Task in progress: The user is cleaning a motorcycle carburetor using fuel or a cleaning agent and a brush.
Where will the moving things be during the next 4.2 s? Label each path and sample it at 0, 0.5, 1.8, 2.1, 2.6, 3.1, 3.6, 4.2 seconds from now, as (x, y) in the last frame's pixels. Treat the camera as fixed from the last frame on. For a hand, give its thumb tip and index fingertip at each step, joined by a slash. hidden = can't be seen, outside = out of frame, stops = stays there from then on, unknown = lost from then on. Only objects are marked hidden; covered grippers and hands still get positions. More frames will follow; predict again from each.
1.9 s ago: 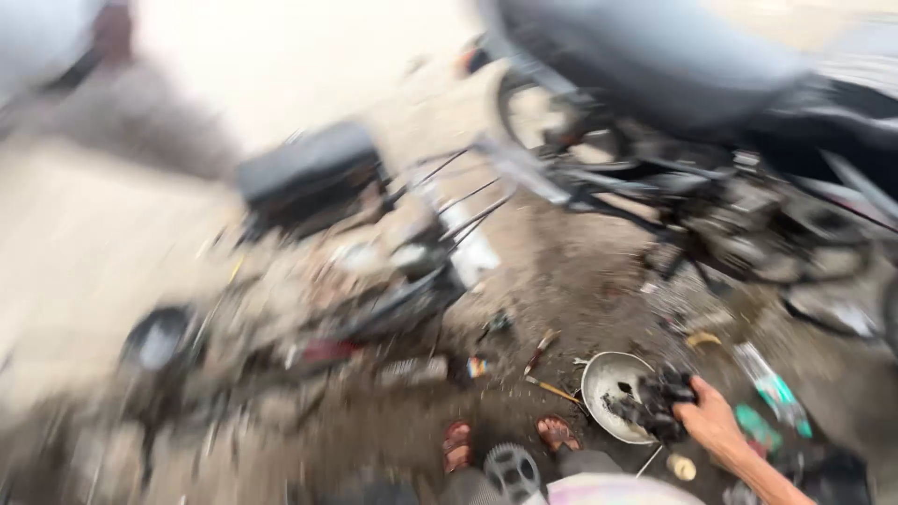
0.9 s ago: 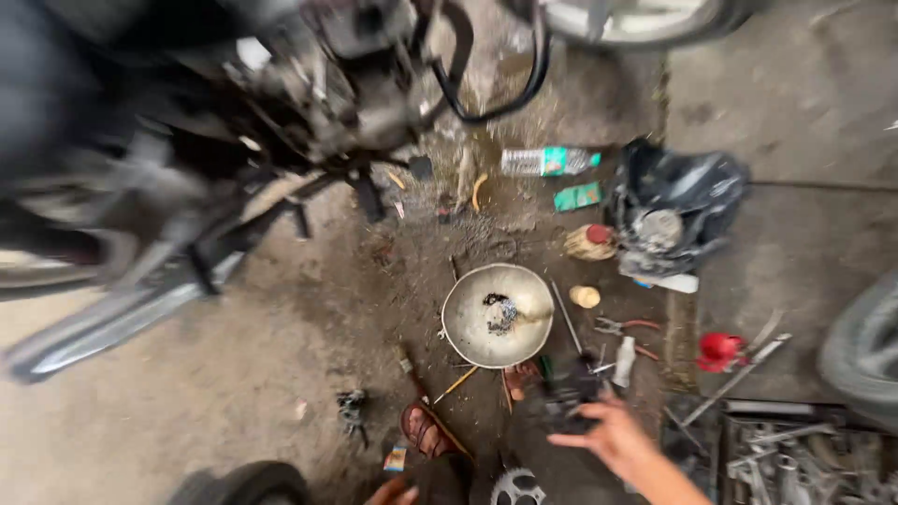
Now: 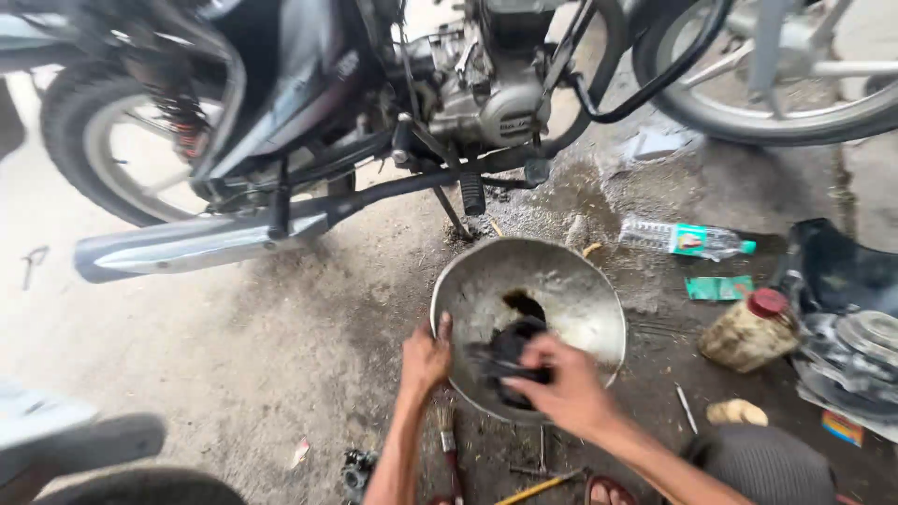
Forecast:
round metal pan: (528, 327) (534, 389) (503, 343) (496, 327) (520, 352) (559, 385) (552, 372) (526, 336)
black oily rag: (516, 358) (439, 383) (475, 356) (482, 350) (469, 391) (481, 320) (514, 322) (574, 349)
left hand: (445, 317)/(441, 323) (410, 358)/(408, 362) (412, 348)/(405, 324) (405, 353)/(407, 337) (425, 358)/(430, 334) (448, 370)/(453, 345) (447, 372)/(446, 331) (425, 358)/(407, 315)
right hand: (513, 388)/(524, 372) (467, 412)/(436, 398) (492, 385)/(483, 327) (499, 352)/(489, 314) (460, 399)/(450, 385) (513, 365)/(492, 357) (512, 351)/(503, 333) (567, 372)/(547, 350)

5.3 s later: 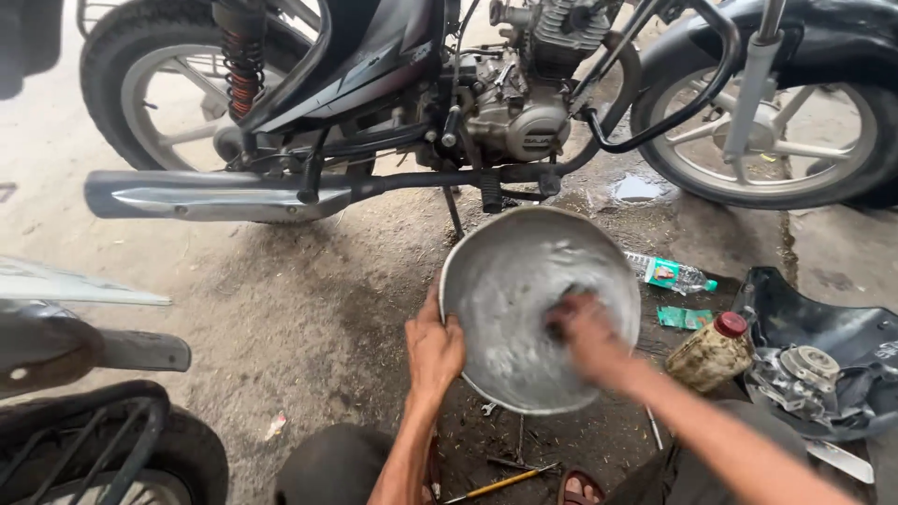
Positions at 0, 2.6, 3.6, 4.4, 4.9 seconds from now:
round metal pan: (539, 310) (498, 382) stops
black oily rag: (564, 316) hidden (659, 492) hidden hidden
small beige plastic bottle: (678, 421) (678, 421) (678, 421) (686, 263) (572, 295)
left hand: (442, 328)/(431, 279) (401, 294)/(456, 303) (438, 336)/(436, 350) (469, 354)/(471, 356) (515, 350)/(516, 346)
right hand: (555, 340)/(546, 325) (763, 329)/(761, 325) (692, 428)/(699, 395) (705, 259)/(678, 252) (558, 321)/(575, 288)

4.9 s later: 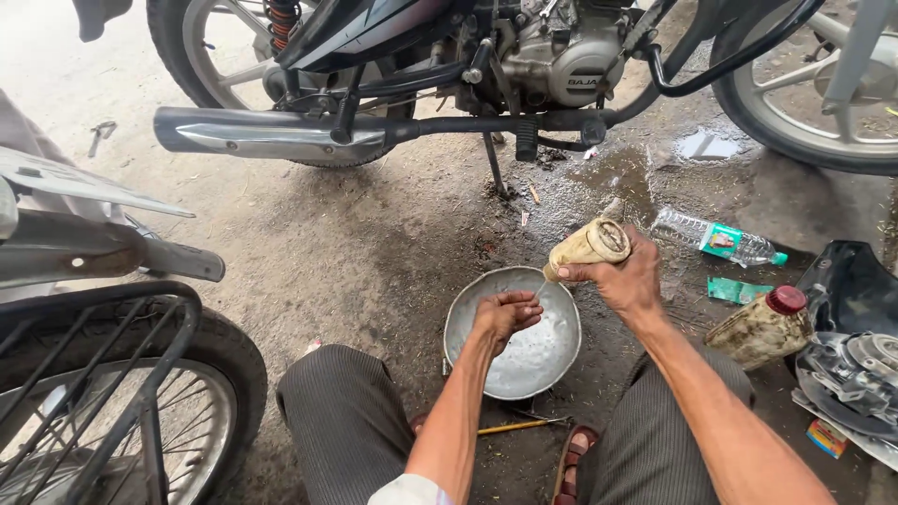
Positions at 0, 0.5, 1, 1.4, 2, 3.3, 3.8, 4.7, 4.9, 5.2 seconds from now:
small beige plastic bottle: (586, 248) (597, 238) (574, 259) (572, 256) (491, 263) (516, 260) (484, 254) (417, 369) stops
left hand: (529, 302)/(532, 299) (531, 312)/(536, 296) (508, 286)/(527, 294) (521, 286)/(541, 273) (502, 263)/(495, 259) (531, 273)/(506, 245) (506, 270)/(483, 243) (420, 348)/(418, 355) (415, 374)/(400, 378) (429, 341)/(411, 350)
right hand: (561, 271)/(585, 240) (563, 260)/(593, 232) (552, 283)/(570, 248) (552, 276)/(574, 239) (531, 286)/(511, 282) (521, 302)/(513, 299) (547, 275)/(496, 319) (537, 354)/(532, 345) (529, 352)/(527, 339) (527, 347)/(528, 337)

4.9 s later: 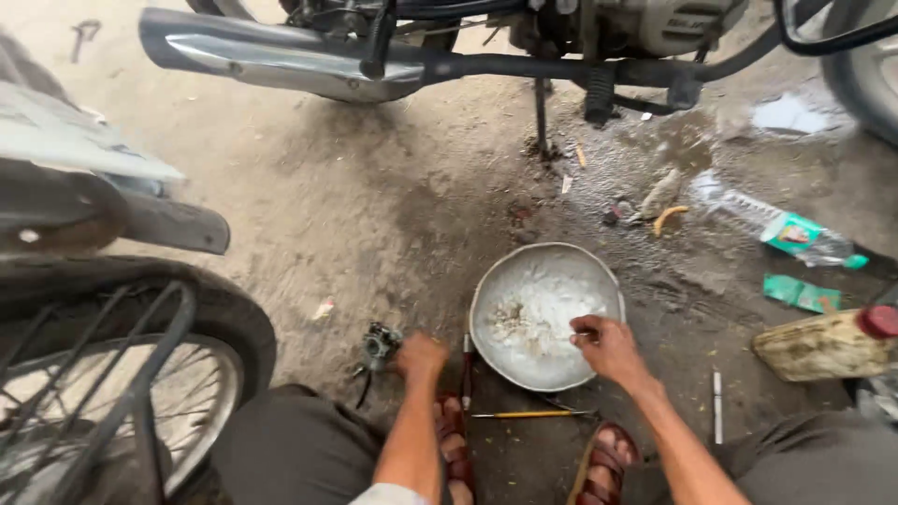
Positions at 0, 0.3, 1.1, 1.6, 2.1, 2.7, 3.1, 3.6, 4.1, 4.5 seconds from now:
yellow screwdriver shaft: (530, 414) (530, 414) (530, 414) (530, 414) (522, 407) (596, 337) (605, 330) (512, 260) (528, 273) (572, 287)
green screwdriver handle: hidden hidden hidden hidden hidden hidden hidden hidden (680, 493) (648, 473)
metal carburetor with hose: (379, 345) (379, 345) (396, 320) (395, 331) (404, 343) (420, 365) (420, 365) hidden hidden hidden
left hand: (444, 341)/(427, 341) (463, 308)/(441, 315) (406, 336)/(379, 322) (411, 344)/(366, 335) (426, 273)/(406, 254) (557, 340)/(560, 327) (563, 333)/(567, 323) (493, 291)/(492, 281) (513, 305)/(515, 298) (550, 323)/(550, 318)
right hand: (577, 337)/(575, 321) (574, 331)/(575, 318) (619, 385)/(616, 383) (557, 410)/(562, 417) (570, 403)/(564, 390) (670, 331)/(655, 321) (664, 341)/(660, 339) outside outside (649, 489)/(657, 471)

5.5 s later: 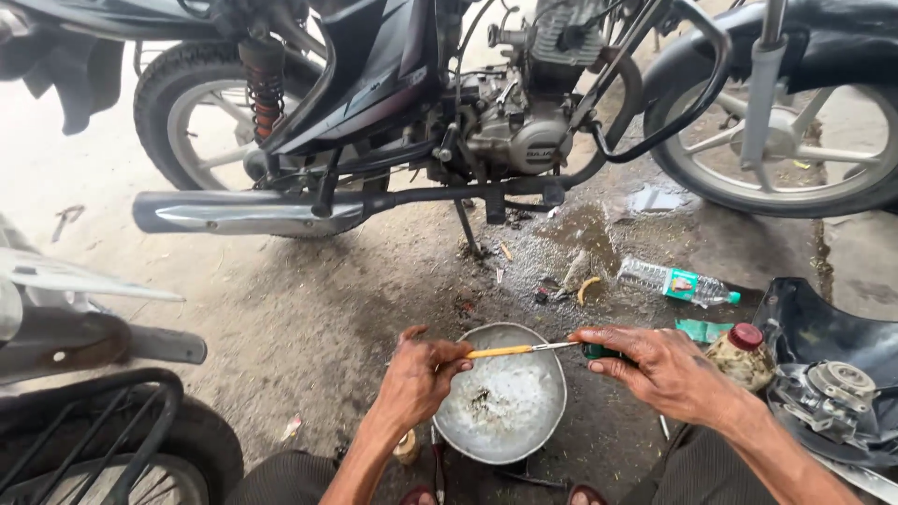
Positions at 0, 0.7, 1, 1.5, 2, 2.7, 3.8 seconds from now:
yellow screwdriver shaft: (505, 351) (513, 364) (516, 325) (524, 313) (496, 345) (491, 414) (473, 423)
green screwdriver handle: (603, 351) (568, 415) (573, 403) (573, 394) (551, 407) (565, 494) outside
metal carburetor with hose: hidden hidden hidden (331, 430) (345, 318) (438, 326) (448, 329)
left hand: (469, 361)/(471, 351) (480, 348)/(486, 350) (375, 360)/(351, 358) (346, 436)/(322, 429) (320, 299)/(346, 295) (411, 315)/(428, 304) (419, 306)/(436, 306)
right hand: (591, 374)/(574, 333) (549, 402)/(536, 388) (555, 378)/(547, 360) (560, 367)/(554, 356) (550, 398)/(547, 377) (546, 479)/(546, 447) (522, 483)/(513, 481)

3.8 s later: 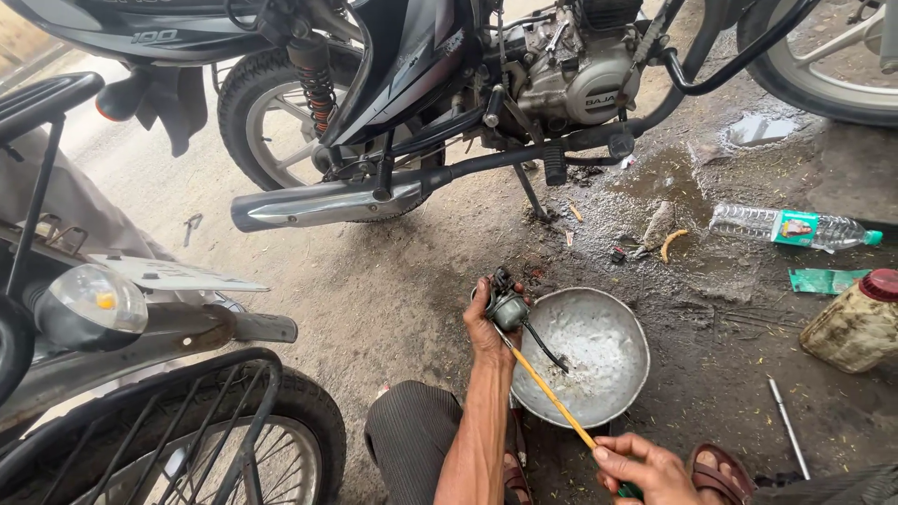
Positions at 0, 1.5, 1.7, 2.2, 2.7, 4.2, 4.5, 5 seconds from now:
yellow screwdriver shaft: (547, 393) (559, 394) (558, 393) (557, 392) (557, 398) (645, 382) (640, 377) (599, 327)
green screwdriver handle: (622, 481) (638, 480) (638, 480) (640, 481) (618, 464) (578, 485) (578, 483) (596, 456)
metal carburetor with hose: (505, 303) (511, 315) (510, 316) (510, 315) (511, 316) (587, 422) (587, 416) (575, 377)
left hand: (477, 282)/(495, 280) (480, 289)/(497, 292) (480, 289)/(499, 292) (480, 289)/(500, 292) (481, 289)/(500, 292) (595, 376)/(626, 416) (594, 370)/(623, 408) (562, 332)/(605, 356)
right hand: (602, 452)/(593, 450) (618, 455)/(623, 457) (623, 444)/(616, 465) (623, 440)/(621, 453) (604, 459)/(614, 459) (716, 311)/(714, 325) (660, 335)/(662, 347) (614, 394)/(621, 373)

